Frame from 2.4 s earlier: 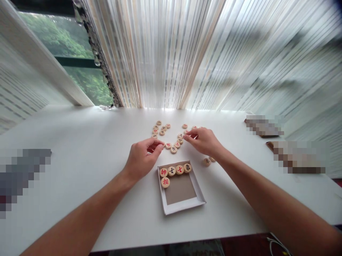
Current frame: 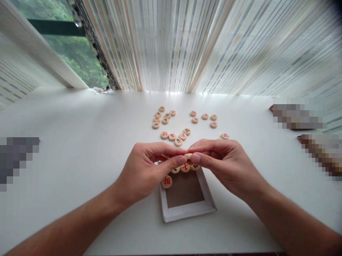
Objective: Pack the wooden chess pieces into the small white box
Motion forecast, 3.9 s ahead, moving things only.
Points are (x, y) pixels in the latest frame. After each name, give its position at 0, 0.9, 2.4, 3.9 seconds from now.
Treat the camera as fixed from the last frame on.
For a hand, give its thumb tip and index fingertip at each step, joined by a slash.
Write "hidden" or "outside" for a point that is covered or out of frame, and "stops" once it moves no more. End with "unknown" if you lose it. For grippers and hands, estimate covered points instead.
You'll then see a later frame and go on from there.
left hand: (190, 159)/(192, 152) (193, 163)/(192, 146) (191, 164)/(193, 150) (190, 169)/(192, 155)
right hand: (188, 160)/(188, 153) (189, 160)/(184, 146) (186, 177)/(185, 151) (191, 160)/(181, 160)

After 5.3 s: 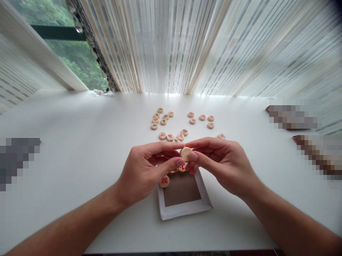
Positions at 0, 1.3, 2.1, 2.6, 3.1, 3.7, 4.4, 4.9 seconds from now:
round wooden chess piece with black horse character: (186, 154) (187, 157) (188, 162) (189, 164) (189, 165) (188, 159) (190, 164) (187, 170)
left hand: (187, 161)/(187, 146) (187, 166)/(192, 149) (187, 170)/(193, 154) (189, 171)/(194, 158) (188, 172)/(195, 159) (188, 170)/(192, 154) (182, 164)/(189, 168) (169, 152)/(180, 149)
right hand: (185, 161)/(182, 150) (182, 174)/(178, 156) (186, 156)/(187, 171) (184, 177)/(188, 169) (187, 180)/(184, 169) (188, 176)/(182, 157) (188, 179)/(180, 160) (187, 176)/(185, 170)

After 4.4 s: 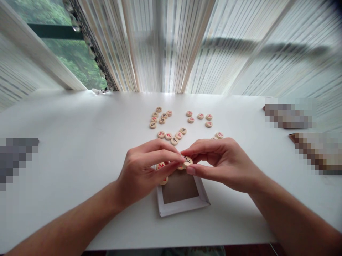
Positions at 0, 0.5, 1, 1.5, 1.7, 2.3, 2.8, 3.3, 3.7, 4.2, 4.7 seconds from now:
round wooden chess piece with black horse character: (188, 162) (185, 168) (176, 183) (174, 181) (174, 180) (174, 179) stops
left hand: (180, 162)/(186, 166) (167, 150)/(178, 147) (167, 148)/(175, 147) (166, 148)/(175, 147) (167, 149)/(175, 148) (167, 149)/(176, 148) (167, 149)/(175, 148) (168, 148)/(175, 147) (157, 134)/(160, 131) (150, 130)/(153, 128) (151, 132)/(155, 131)
right hand: (185, 176)/(178, 158) (185, 174)/(183, 168) (178, 185)/(174, 186) (176, 183)/(176, 191) (176, 181)/(175, 189) (176, 180)/(172, 185) (175, 179)/(174, 187) (177, 182)/(178, 191) (179, 177)/(187, 190) (183, 160)/(187, 172) (184, 132)/(181, 134)

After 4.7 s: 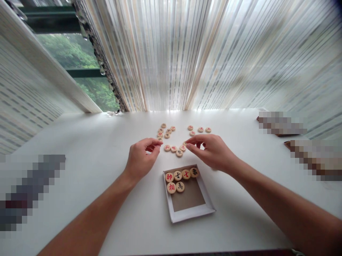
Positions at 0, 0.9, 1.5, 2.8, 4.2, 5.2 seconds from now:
round wooden chess piece with black horse character: (164, 126) (165, 126) (185, 150) (182, 157) stops
left hand: (160, 146)/(163, 145) (162, 150)/(167, 150) (176, 155)/(177, 152) (183, 160)/(186, 158) (186, 167)/(190, 159) (188, 168)/(186, 156)
right hand: (187, 145)/(185, 147) (161, 126)/(161, 122) (182, 151)/(180, 146) (185, 158)/(184, 156) (183, 166)/(183, 159) (185, 158)/(181, 152)

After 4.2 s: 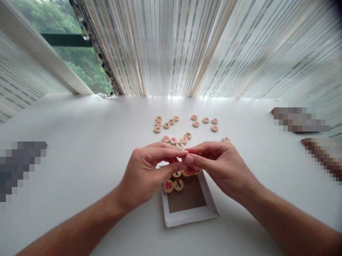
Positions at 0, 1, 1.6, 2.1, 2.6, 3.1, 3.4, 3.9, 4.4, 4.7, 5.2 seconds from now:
round wooden chess piece with black horse character: (185, 157) (186, 154) (187, 154) (187, 157) (185, 154) (190, 157) (188, 156) (185, 153) stops
left hand: (186, 165)/(193, 155) (189, 166)/(188, 150) (192, 165)/(188, 150) (197, 172)/(195, 155) (193, 165)/(187, 150) (193, 168)/(193, 152) (197, 178)/(192, 154) (191, 167)/(187, 149) (188, 162)/(185, 146) stops
right hand: (183, 164)/(184, 155) (187, 154)/(182, 146) (180, 169)/(180, 149) (182, 160)/(184, 160) (184, 161)/(180, 146) (182, 170)/(184, 154) (182, 165)/(184, 153) (183, 171)/(182, 147) (183, 168)/(187, 144) (183, 166)/(186, 143) (183, 163)/(185, 146)

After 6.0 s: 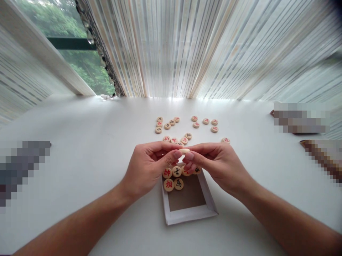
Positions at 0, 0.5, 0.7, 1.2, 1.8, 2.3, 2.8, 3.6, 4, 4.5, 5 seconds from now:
round wooden chess piece with black horse character: (184, 151) (185, 155) (186, 160) (185, 155) (187, 161) (185, 158) (185, 156) (185, 156) (185, 160) (182, 181) (179, 185)
left hand: (190, 157)/(187, 148) (191, 166)/(191, 151) (192, 172)/(197, 156) (194, 169)/(195, 149) (192, 169)/(199, 155) (191, 169)/(194, 152) (191, 168)/(189, 153) (185, 158)/(180, 154) (190, 166)/(180, 155) (177, 147)/(176, 149) (178, 150)/(177, 150)
right hand: (182, 162)/(177, 151) (181, 164)/(178, 161) (180, 164)/(184, 169) (183, 161)/(176, 158) (181, 169)/(184, 169) (186, 158)/(183, 168) (188, 153)/(178, 158) (185, 165)/(177, 152) (184, 164)/(179, 159) (184, 183)/(178, 185) (184, 188)/(178, 192)

